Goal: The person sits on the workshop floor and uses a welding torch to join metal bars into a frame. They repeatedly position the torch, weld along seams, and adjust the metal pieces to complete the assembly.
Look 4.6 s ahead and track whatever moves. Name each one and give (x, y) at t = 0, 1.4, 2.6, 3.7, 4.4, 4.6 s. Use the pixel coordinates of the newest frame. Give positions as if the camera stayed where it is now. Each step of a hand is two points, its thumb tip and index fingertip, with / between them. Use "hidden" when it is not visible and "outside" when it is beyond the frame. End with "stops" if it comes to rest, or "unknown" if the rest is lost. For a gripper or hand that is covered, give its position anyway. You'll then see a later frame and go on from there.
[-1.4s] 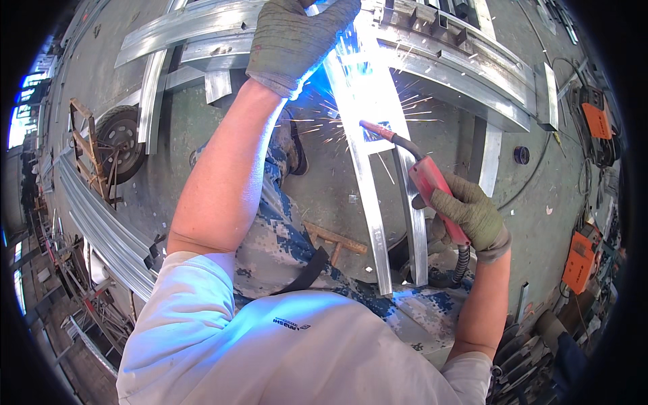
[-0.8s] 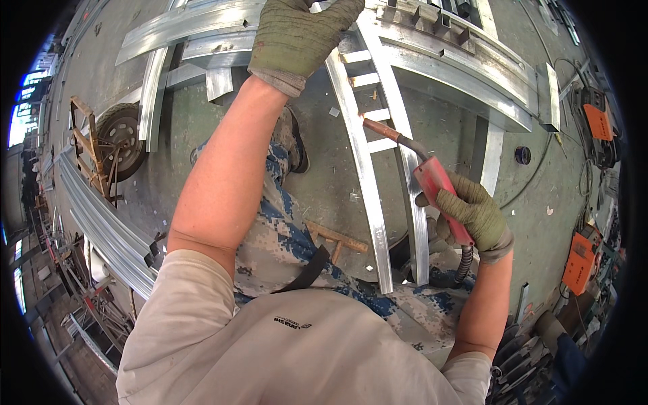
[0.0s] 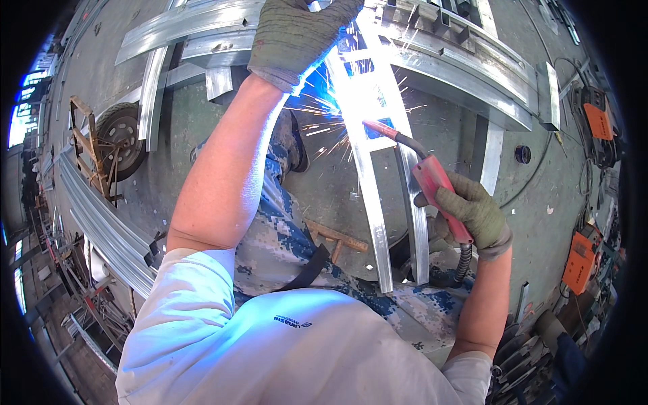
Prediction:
red-handled welding torch: (431, 175) (435, 198) (437, 201) (441, 202) (436, 205) (435, 198)
cigarette: hidden hidden hidden hidden outside (322, 5)
left hand: outside outside outside outside (354, 1)/outside (345, 8)/outside
right hand: (438, 194)/(426, 180) (438, 215)/(429, 215) (441, 217)/(431, 216) (445, 217)/(433, 210) (439, 221)/(432, 208) (437, 219)/(429, 204)

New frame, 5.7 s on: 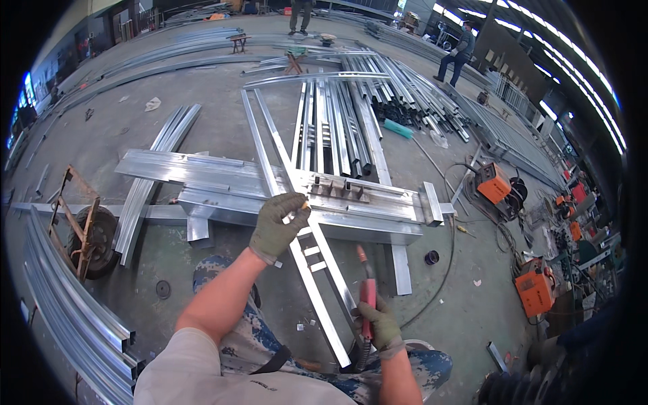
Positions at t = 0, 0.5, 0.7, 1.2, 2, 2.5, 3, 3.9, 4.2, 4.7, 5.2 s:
red-handled welding torch: (369, 292) (401, 296) (396, 296) (391, 299) (386, 300) (385, 300) (383, 295) (359, 290) stops
ladder-like metal frame: (298, 218) (298, 218) (298, 218) (298, 218) (298, 218) (305, 216) (311, 212) stops
cigarette: (304, 206) (314, 392) outside outside outside stops
left hand: (306, 212)/(304, 203) (329, 385)/(316, 392) outside outside (310, 295)/(292, 290) (337, 296)/(332, 297) (357, 287)/(348, 292) (350, 283)/(353, 287) (354, 287)/(355, 289) (359, 287)/(356, 290) (361, 287)/(359, 287)
right hand: (360, 306)/(360, 296) (392, 303)/(393, 296) (388, 303)/(390, 296) (384, 305)/(385, 299) (377, 306)/(377, 303) (378, 306)/(377, 301) (377, 305)/(375, 294) (357, 297)/(357, 289) (351, 299)/(353, 292) (352, 297)/(352, 293) (356, 295)/(355, 293)

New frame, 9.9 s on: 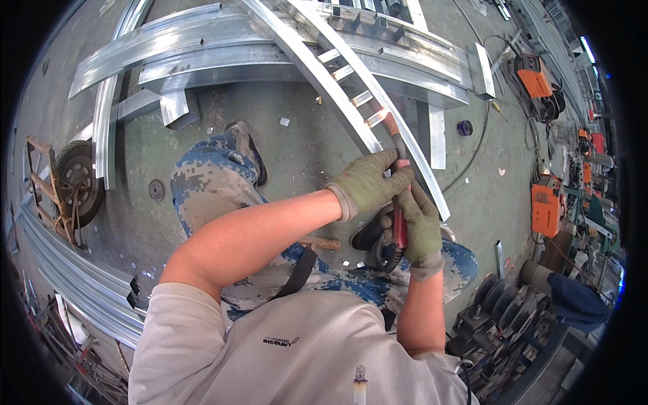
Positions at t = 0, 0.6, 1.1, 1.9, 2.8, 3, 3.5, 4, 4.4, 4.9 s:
red-handled welding torch: (402, 175) (404, 174) (392, 157) (392, 150) (393, 149) (392, 149) (394, 151) (395, 153) stops
left hand: (412, 175)/(401, 170) (413, 171)/(403, 167) (399, 151)/(394, 155) (397, 145)/(394, 153) (399, 144)/(397, 152) (398, 144)/(397, 149) (400, 147)/(399, 151) (400, 148)/(399, 153) (401, 148)/(399, 154) (405, 150)/(400, 160)
right hand: (402, 186)/(395, 176) (405, 184)/(398, 172) (393, 171)/(389, 160) (394, 163)/(387, 155) (395, 163)/(388, 154) (395, 163)/(388, 154) (396, 164)/(390, 156) (396, 167)/(392, 156) stops

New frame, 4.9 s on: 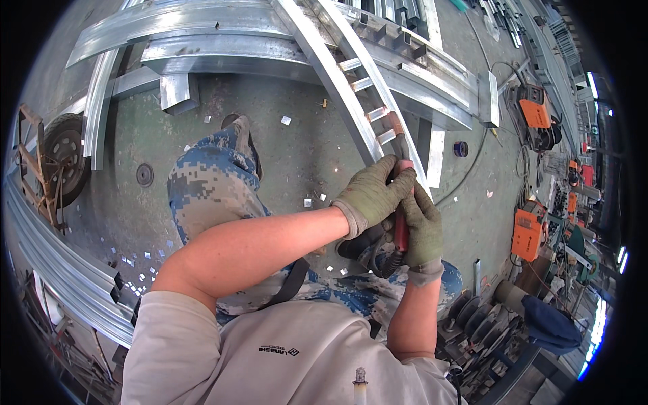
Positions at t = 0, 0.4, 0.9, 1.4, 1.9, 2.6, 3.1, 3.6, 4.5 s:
red-handled welding torch: (404, 175) (401, 175) (401, 174) (406, 173) (413, 140) (396, 132) (400, 139) (393, 140) (398, 145)
left hand: (413, 172)/(403, 180) (409, 171)/(401, 177) (410, 171)/(403, 175) (414, 173)/(410, 174) (422, 136)/(418, 127) (399, 122)/(395, 119) (406, 122)/(396, 124) (403, 133)/(399, 138) (403, 144)/(399, 160)
right hand: (406, 189)/(399, 177) (402, 188)/(396, 178) (405, 187)/(397, 177) (407, 187)/(402, 173) (407, 165)/(409, 134) (393, 149)/(391, 130) (396, 142)/(390, 129) (395, 149)/(388, 137) (398, 159)/(392, 147)

